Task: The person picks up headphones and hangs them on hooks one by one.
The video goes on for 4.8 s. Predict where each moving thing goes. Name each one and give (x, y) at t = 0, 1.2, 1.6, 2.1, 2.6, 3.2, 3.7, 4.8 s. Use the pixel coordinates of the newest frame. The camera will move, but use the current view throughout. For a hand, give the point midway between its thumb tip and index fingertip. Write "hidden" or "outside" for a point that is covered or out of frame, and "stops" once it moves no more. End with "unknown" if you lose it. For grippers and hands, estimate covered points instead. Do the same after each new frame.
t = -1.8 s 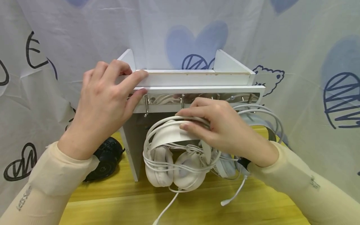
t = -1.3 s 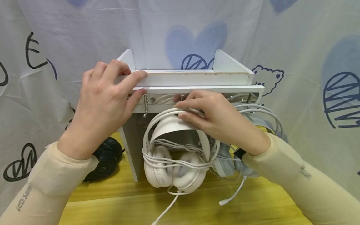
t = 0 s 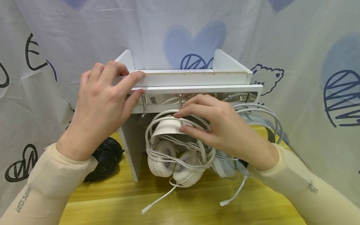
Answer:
left hand: (145, 85) (145, 96) (152, 112) (162, 139) (155, 149) (140, 156) (126, 157) (99, 151)
right hand: (178, 124) (185, 149) (189, 158) (197, 161) (211, 145) (220, 113) (226, 86) (221, 85)

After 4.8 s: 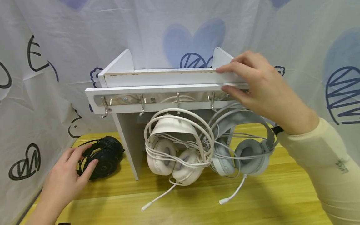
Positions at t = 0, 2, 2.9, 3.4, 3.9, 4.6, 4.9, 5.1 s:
black headset: (98, 159) (94, 161) (94, 163) (94, 165) (95, 163) (93, 160) stops
left hand: (99, 150) (70, 166) unknown

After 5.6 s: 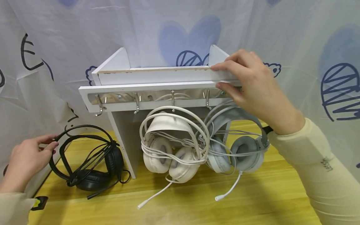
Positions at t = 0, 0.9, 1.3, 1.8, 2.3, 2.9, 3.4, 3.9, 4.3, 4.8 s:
black headset: (88, 160) (91, 159) (88, 160) (85, 161) (86, 162) (85, 166) (90, 167) (96, 165) (102, 160) (104, 152)
left hand: (61, 136) (70, 130) (68, 129) (66, 129) (67, 128) (65, 129) (71, 129) (77, 125) (78, 117) (80, 109)

